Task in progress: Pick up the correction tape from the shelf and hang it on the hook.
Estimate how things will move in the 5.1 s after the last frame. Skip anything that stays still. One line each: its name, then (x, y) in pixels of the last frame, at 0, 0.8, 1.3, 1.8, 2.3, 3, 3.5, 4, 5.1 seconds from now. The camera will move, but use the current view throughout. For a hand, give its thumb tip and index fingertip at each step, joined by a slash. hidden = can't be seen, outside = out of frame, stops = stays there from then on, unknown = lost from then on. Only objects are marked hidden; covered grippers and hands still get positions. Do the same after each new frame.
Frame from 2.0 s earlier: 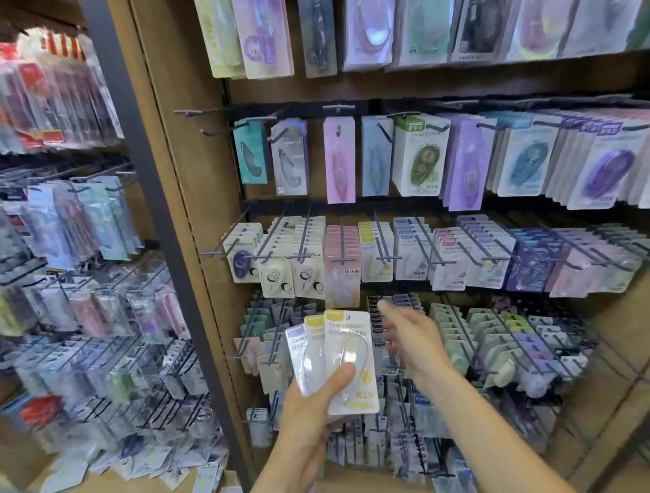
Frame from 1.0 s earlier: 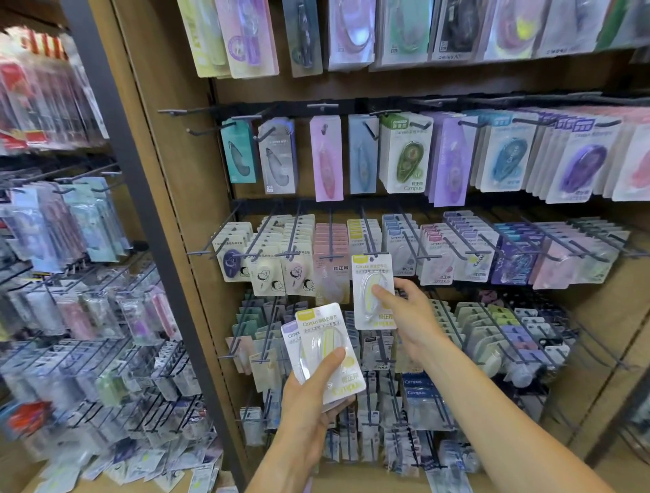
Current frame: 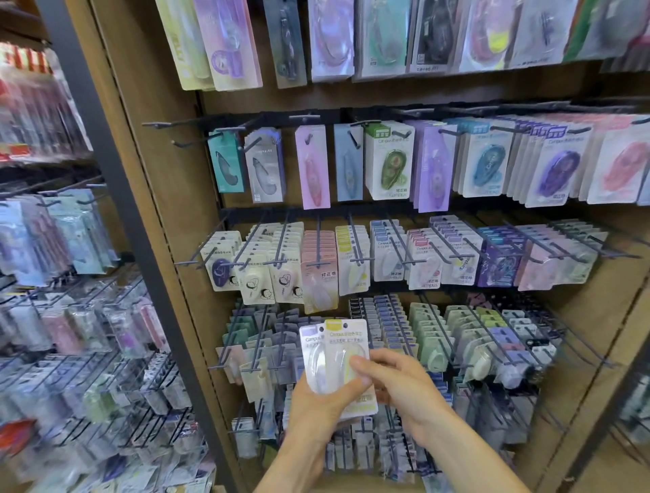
white correction tape pack with yellow tab: (349, 367) (362, 295) (361, 279) (355, 274) stops
white correction tape pack with lavender tab: (315, 358) (317, 378) (316, 382) (386, 400) (503, 399) (530, 308) (509, 299) (480, 273) hidden
white correction tape pack with lavender tab: hidden hidden (282, 367) (349, 375) (430, 388) (487, 369) (485, 356) (479, 347) (498, 294)
left hand: (375, 384)/(349, 357) (327, 360)/(322, 355) (332, 376)/(316, 356) (410, 417)/(375, 373) (429, 396)/(439, 374) (490, 382)/(483, 372) (489, 366)/(480, 358) (481, 358)/(476, 351) (501, 304)/(495, 297)
right hand: (348, 362)/(349, 364) (359, 289)/(362, 288) (353, 276)/(368, 289) (384, 400)/(384, 392) (508, 388)/(496, 378) (535, 302)/(525, 297) (515, 291)/(505, 289) (482, 264)/(484, 282) (505, 287)/(505, 280)

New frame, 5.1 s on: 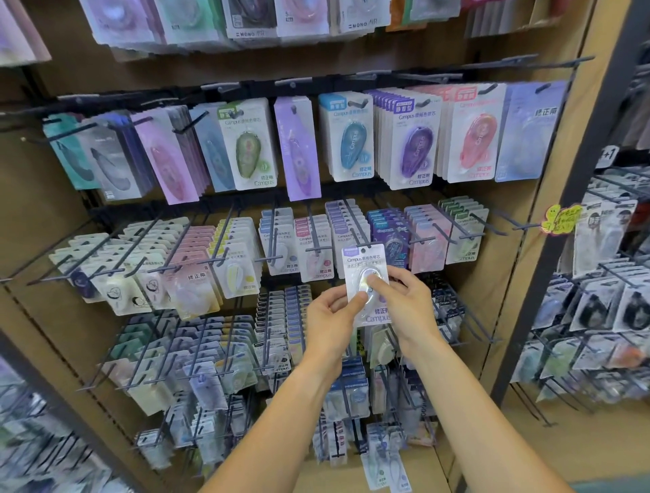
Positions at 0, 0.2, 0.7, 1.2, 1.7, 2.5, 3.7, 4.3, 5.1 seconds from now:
white correction tape pack with lavender tab: (368, 285) (365, 284) (352, 257) hidden hidden hidden hidden hidden hidden
purple patterned correction tape pack: hidden hidden hidden hidden hidden (358, 452) (290, 485) outside outside
purple patterned correction tape pack: hidden hidden hidden hidden hidden (333, 460) outside outside outside
white and green correction tape pack: (375, 471) (375, 471) (375, 471) (375, 471) (375, 471) (370, 471) (313, 477) (313, 477) (291, 490)
white correction tape pack with blue tab: (397, 475) (397, 475) (397, 475) (397, 475) (397, 475) (390, 466) (335, 472) (311, 483) (321, 484)
left hand: (365, 296)/(362, 288) (362, 291)/(359, 284) (348, 326)/(339, 314) outside outside (370, 492)/(369, 472) outside/(292, 492) outside outside
right hand: (370, 277)/(374, 269) (368, 274)/(372, 267) (370, 286)/(388, 290) outside outside (382, 483)/(389, 467) (316, 490)/(332, 468) outside/(305, 486) outside

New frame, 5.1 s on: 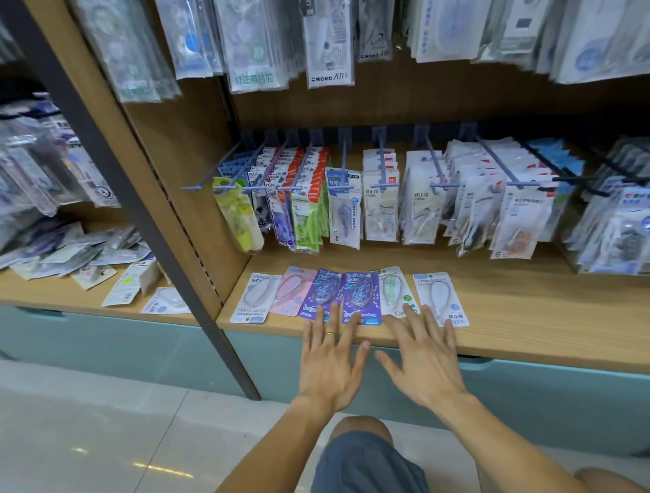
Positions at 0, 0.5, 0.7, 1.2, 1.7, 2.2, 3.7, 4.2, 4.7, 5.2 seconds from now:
purple patterned correction tape pack: (361, 298) (370, 298) (373, 307) (362, 313) (372, 314) (394, 312) (381, 289) (426, 332) hidden hidden
purple patterned correction tape pack: (323, 294) (336, 298) (336, 307) (347, 330) (356, 309) (366, 303) (359, 279) (439, 242) outside hidden
white and green correction tape pack: (396, 292) (411, 290) (411, 290) (411, 290) (411, 290) (411, 290) (415, 311) (452, 330) hidden hidden
white correction tape pack with blue tab: (441, 299) (441, 299) (441, 299) (441, 299) (441, 299) (441, 299) (417, 280) (483, 330) hidden hidden
left hand: (368, 341)/(355, 309) (365, 339)/(357, 315) (342, 340)/(337, 330) (351, 343)/(330, 330) (380, 309)/(361, 310) (389, 308)/(390, 305) (397, 279)/(386, 286) (432, 320)/(437, 321) unknown
right hand: (378, 348)/(387, 317) (375, 360)/(377, 310) (392, 377)/(375, 331) (393, 329)/(392, 337) (404, 347)/(396, 339) (415, 320)/(409, 314) (397, 282)/(409, 284) (458, 329)/(463, 315) unknown

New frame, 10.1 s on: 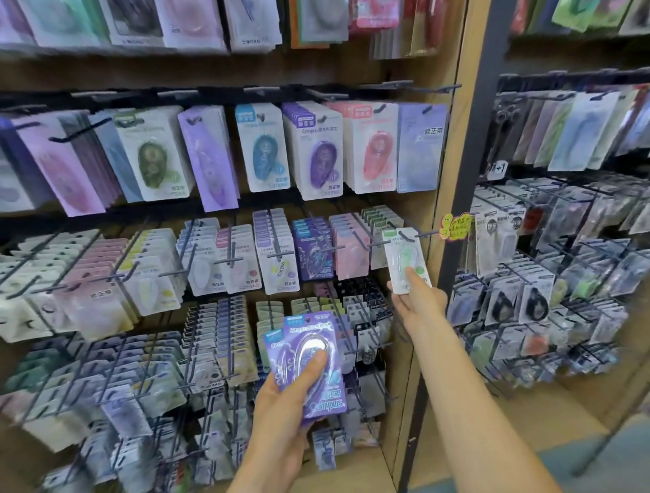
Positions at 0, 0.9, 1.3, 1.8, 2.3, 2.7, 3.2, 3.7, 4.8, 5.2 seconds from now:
purple patterned correction tape pack: (314, 365) (320, 321) (323, 289) (314, 263) (302, 260) (302, 260) (302, 260) hidden hidden hidden
purple patterned correction tape pack: (277, 360) (273, 362) (264, 371) (270, 365) (301, 348) (333, 291) (332, 289) (314, 268) stops
white and green correction tape pack: (406, 260) (389, 250) stops
left hand: (329, 359)/(317, 351) (277, 354)/(276, 344) (263, 361)/(268, 353) (273, 358)/(276, 352) (302, 349)/(302, 340) (297, 357)/(296, 347) (258, 399)/(260, 392) (220, 430)/(225, 423) outside outside
right hand: (402, 271)/(404, 276) (320, 312)/(321, 313) (323, 279)/(327, 280) (309, 255)/(329, 269) (302, 366)/(304, 353) (333, 304)/(332, 301) (334, 300)/(333, 299) (310, 283)/(340, 298) outside outside

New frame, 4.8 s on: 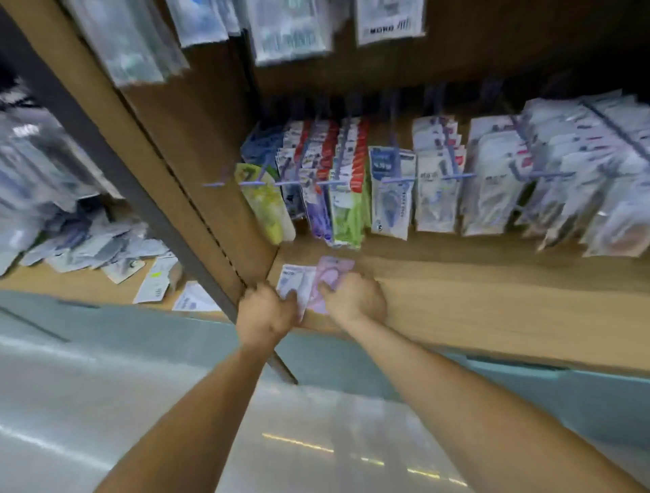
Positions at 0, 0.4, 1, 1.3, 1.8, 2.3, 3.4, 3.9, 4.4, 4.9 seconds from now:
white correction tape pack with blue tab: (295, 288) (319, 293) hidden hidden hidden hidden hidden hidden hidden hidden
pink correction tape pack: (329, 281) (345, 289) hidden hidden hidden hidden hidden hidden hidden hidden
left hand: (292, 290)/(272, 301) (334, 305)/(308, 294) unknown

